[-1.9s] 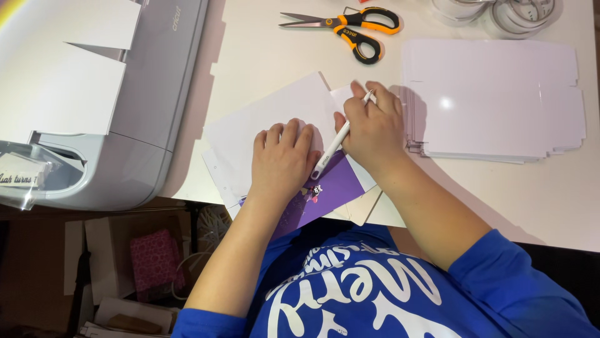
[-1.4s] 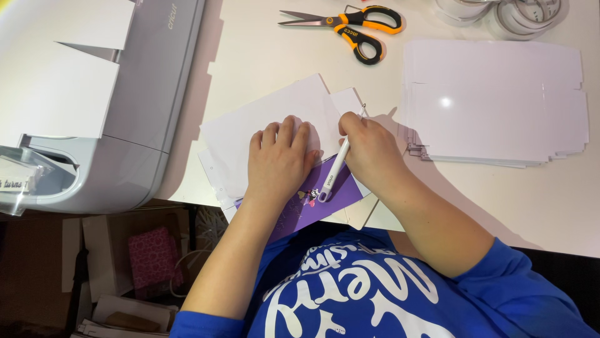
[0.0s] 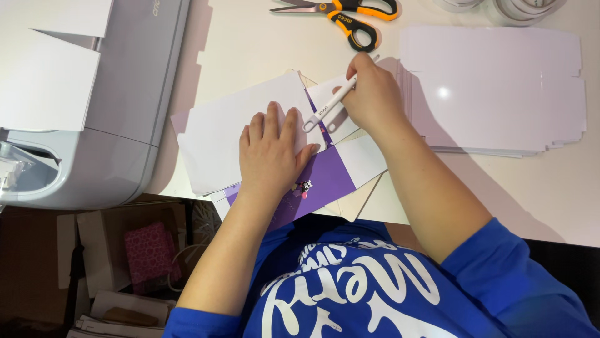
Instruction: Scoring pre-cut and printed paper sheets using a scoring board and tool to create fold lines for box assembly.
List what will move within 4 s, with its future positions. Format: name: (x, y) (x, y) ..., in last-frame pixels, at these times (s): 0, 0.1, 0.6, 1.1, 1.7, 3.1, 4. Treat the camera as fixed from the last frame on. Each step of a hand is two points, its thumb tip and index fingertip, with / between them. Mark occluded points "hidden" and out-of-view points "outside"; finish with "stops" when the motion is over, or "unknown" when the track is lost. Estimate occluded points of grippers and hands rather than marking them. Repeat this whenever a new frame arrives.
white scoring stylus: (339, 95) (338, 98) (344, 95) (329, 111) (336, 106) (336, 105) (375, 181)
purple-printed box sheet with white back: (305, 158) (304, 158) (293, 149) (291, 156) (292, 152) stops
plain white rectangular sheet: (251, 133) (249, 133) (247, 109) (243, 122) (242, 116) (241, 116) (238, 126)
left hand: (314, 145)/(291, 111) (314, 146)/(291, 110) (309, 138)/(290, 103) (305, 143)/(292, 100) (311, 128)/(292, 91) (310, 128)/(290, 90) (308, 129)/(282, 94)
right hand: (338, 89)/(352, 82) (338, 87)/(350, 83) (346, 77)/(357, 80) (334, 92)/(340, 92) (336, 89)/(347, 87) (342, 87)/(348, 88) (358, 180)/(369, 164)

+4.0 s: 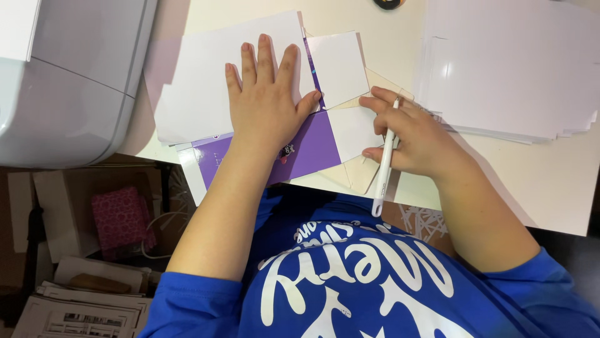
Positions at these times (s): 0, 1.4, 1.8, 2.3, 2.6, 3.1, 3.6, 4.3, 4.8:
white scoring stylus: (386, 158) (383, 163) (347, 75) (341, 77) (339, 75) (339, 73) (346, 68) stops
right hand: (367, 156)/(383, 139) (360, 154)/(366, 119) (344, 56)/(362, 53) (348, 63)/(356, 57) (347, 60)/(354, 57) (353, 59)/(351, 48) (363, 56)/(361, 49) (365, 58)/(366, 49) (368, 63)/(364, 49)

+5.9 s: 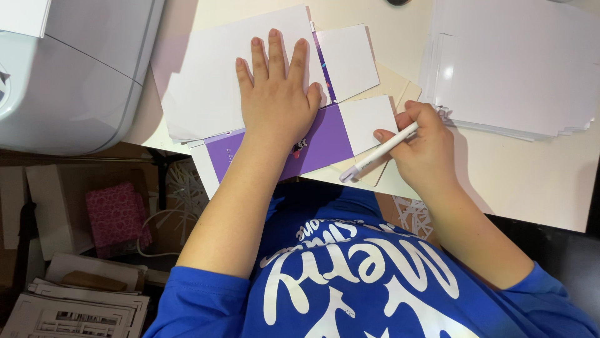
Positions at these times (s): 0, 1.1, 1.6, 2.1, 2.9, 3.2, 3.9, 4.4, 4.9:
white scoring stylus: (386, 146) (393, 151) (477, 113) (374, 29) (393, 99) (401, 128) (402, 75) (370, 29) (368, 44)
right hand: (379, 136)/(397, 126) (389, 128)/(404, 131) (470, 81)/(463, 60) (327, 23)/(336, 29) (346, 91)/(356, 101) (354, 113)/(362, 123) (347, 76)/(356, 73) (324, 29)/(333, 33) (331, 41)/(340, 50)

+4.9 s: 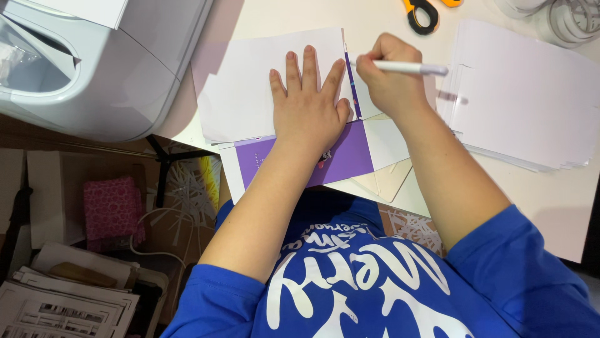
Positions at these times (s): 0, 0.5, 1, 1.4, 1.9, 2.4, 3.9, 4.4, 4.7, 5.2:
white scoring stylus: (399, 67) (433, 126) (415, 140) (441, 189) (430, 146) (492, 133) (574, 104) outside (555, 159) (472, 154)
purple-printed box sheet with white back: (321, 122) (323, 123) (326, 121) (330, 121) (330, 116) (364, 116) (460, 136) outside (590, 82) (563, 99)
plain white rectangular sheet: (276, 86) (275, 85) (275, 84) (276, 84) (275, 83) (278, 83) (349, 122) stops
left hand: (344, 99)/(339, 60) (343, 99)/(338, 59) (343, 99)/(340, 60) (346, 98)/(341, 61) (347, 100)/(339, 89) (357, 155)/(368, 98) (372, 95)/(369, 73) (385, 88)/(380, 66) (387, 111)/(386, 87) (362, 106)/(367, 75)
right hand: (364, 60)/(372, 69) (386, 116)/(389, 123) (377, 125)/(381, 133) (388, 177)/(396, 188) (407, 126)/(412, 114) (462, 85)/(460, 88) (503, 95)/(514, 87) outside (565, 140)/(576, 150) (466, 122)/(475, 123)

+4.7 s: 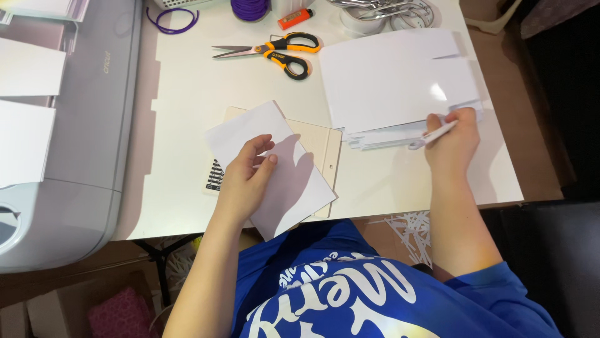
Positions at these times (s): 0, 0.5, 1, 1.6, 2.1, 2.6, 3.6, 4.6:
white scoring stylus: (437, 133) (382, 154) (380, 150) (308, 199) (298, 220) (353, 109) (38, 170) (52, 146)
purple-printed box sheet with white back: (398, 83) (394, 102) stops
plain white rectangular sheet: (271, 169) (271, 169) (271, 169) (265, 171) (247, 174) (324, 50) (305, 93) (305, 93)
white die-cut box sheet: (26, 111) (26, 111) (26, 111) (26, 111) (26, 111) (26, 111) (26, 111) outside
left hand: (272, 158)/(271, 139) (254, 161)/(248, 139) (77, 152)/outside (66, 173)/(4, 149) (161, 163)/(150, 137) (255, 183)/(241, 161) (206, 180)/(204, 186) (61, 177)/(77, 157)
right hand: (436, 117)/(445, 122) (364, 132)/(371, 130) (362, 130)/(372, 126) (281, 198)/(282, 176) (286, 210)/(280, 198) (364, 102)/(351, 85) (28, 184)/(34, 133) (42, 148)/(51, 114)

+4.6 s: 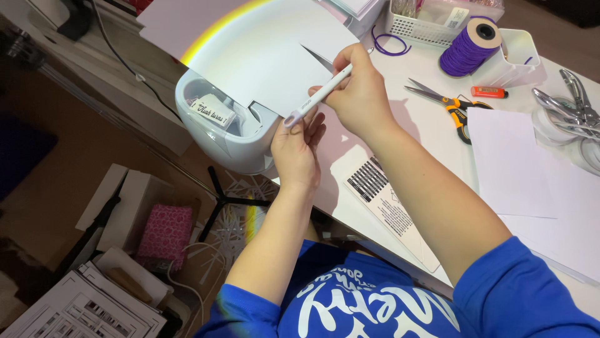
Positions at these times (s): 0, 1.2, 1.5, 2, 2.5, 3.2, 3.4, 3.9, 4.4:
white scoring stylus: (320, 95) (320, 121) (319, 118) (307, 118) (391, 153) (511, 169) (551, 158) (436, 186) (427, 196)
white die-cut box sheet: (255, 49) (256, 53) (265, 52) (265, 50) (303, 70) (426, 167) (409, 159) (391, 192) (380, 194)
left hand: (294, 115)/(306, 107) (292, 118)/(309, 132) (292, 119)/(312, 125) (303, 122)/(309, 131) (288, 127)/(299, 127) (352, 163)/(357, 143) (349, 174)/(347, 153) (402, 193)/(402, 163) (413, 193)/(402, 162)
right hand: (312, 92)/(339, 75) (311, 122)/(332, 89) (312, 120)/(336, 87) (310, 124)/(332, 93) (402, 123)/(404, 132) (515, 154)/(525, 157) (517, 143)/(508, 161) (429, 178)/(449, 170) (421, 181)/(437, 176)

